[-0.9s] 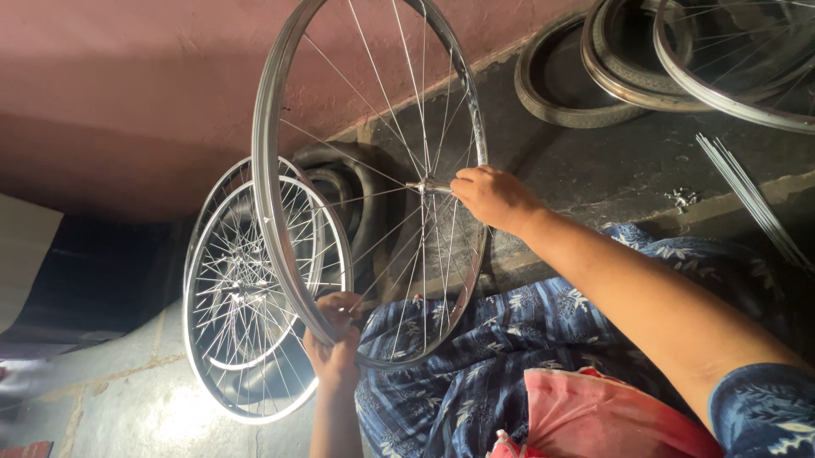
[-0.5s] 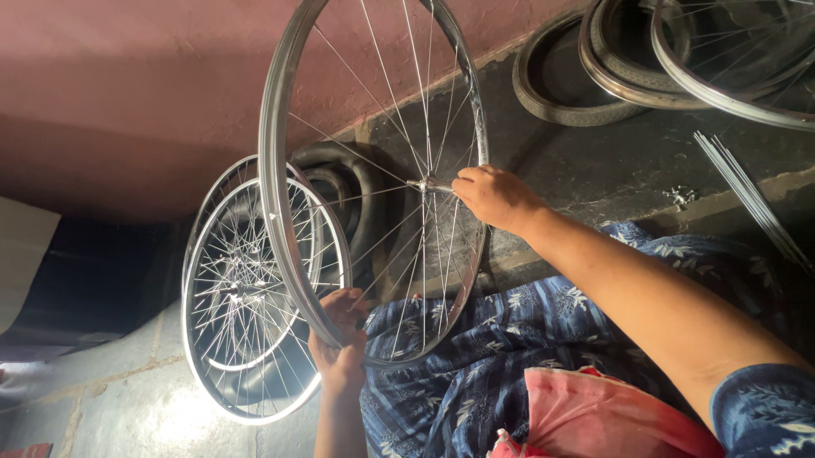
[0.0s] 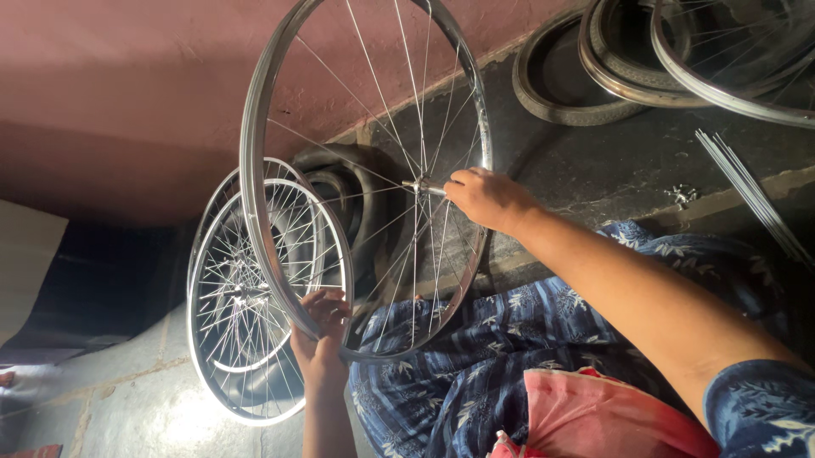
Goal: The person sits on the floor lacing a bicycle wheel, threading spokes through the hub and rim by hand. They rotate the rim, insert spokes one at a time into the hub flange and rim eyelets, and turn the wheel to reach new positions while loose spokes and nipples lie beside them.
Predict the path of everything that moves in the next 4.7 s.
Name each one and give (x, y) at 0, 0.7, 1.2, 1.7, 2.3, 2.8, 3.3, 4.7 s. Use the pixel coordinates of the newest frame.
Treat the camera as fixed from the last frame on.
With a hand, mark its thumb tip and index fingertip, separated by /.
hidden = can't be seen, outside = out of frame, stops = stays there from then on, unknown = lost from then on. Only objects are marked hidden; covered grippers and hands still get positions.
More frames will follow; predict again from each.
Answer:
partly laced silver bicycle wheel: (396, 183) (402, 180) (403, 169) (402, 154) (414, 152) (428, 156) (456, 170) (467, 177)
left hand: (336, 328)/(321, 292) (331, 324)/(332, 298) (324, 286)/(323, 277) (325, 259)/(325, 253) (344, 266)/(348, 251) (451, 246)/(448, 225) (522, 252)/(520, 225) (542, 238)/(544, 237)
right hand: (449, 198)/(454, 196) (455, 198)/(451, 195) (608, 172)/(609, 144) (664, 186)/(671, 185) (671, 175)/(678, 181) (566, 242)/(568, 236) (551, 340)/(548, 332) (594, 269)/(602, 248)

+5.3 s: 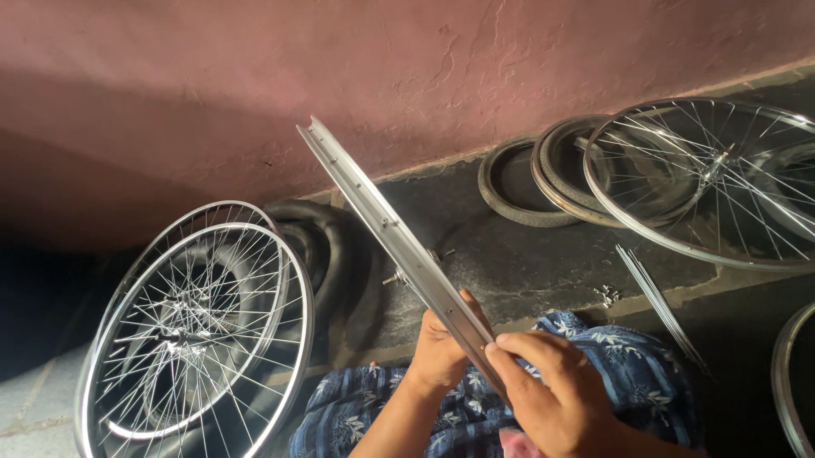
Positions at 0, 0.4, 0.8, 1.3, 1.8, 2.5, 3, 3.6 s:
partly laced silver bicycle wheel: (418, 265) (418, 263) (444, 251) stops
left hand: (480, 336)/(478, 331) (480, 333)/(485, 328) (516, 307)/(520, 304) (507, 308)/(513, 306) (505, 323)/(509, 312) (509, 307)/(522, 302) (515, 303)/(536, 298) (515, 306)/(530, 307)
right hand: (493, 368)/(494, 343) (493, 354)/(492, 333) (522, 326)/(523, 307) (519, 330)/(522, 311) (520, 349)/(518, 327) (447, 251)/(438, 184) (463, 245)/(452, 179) (535, 337)/(531, 320)

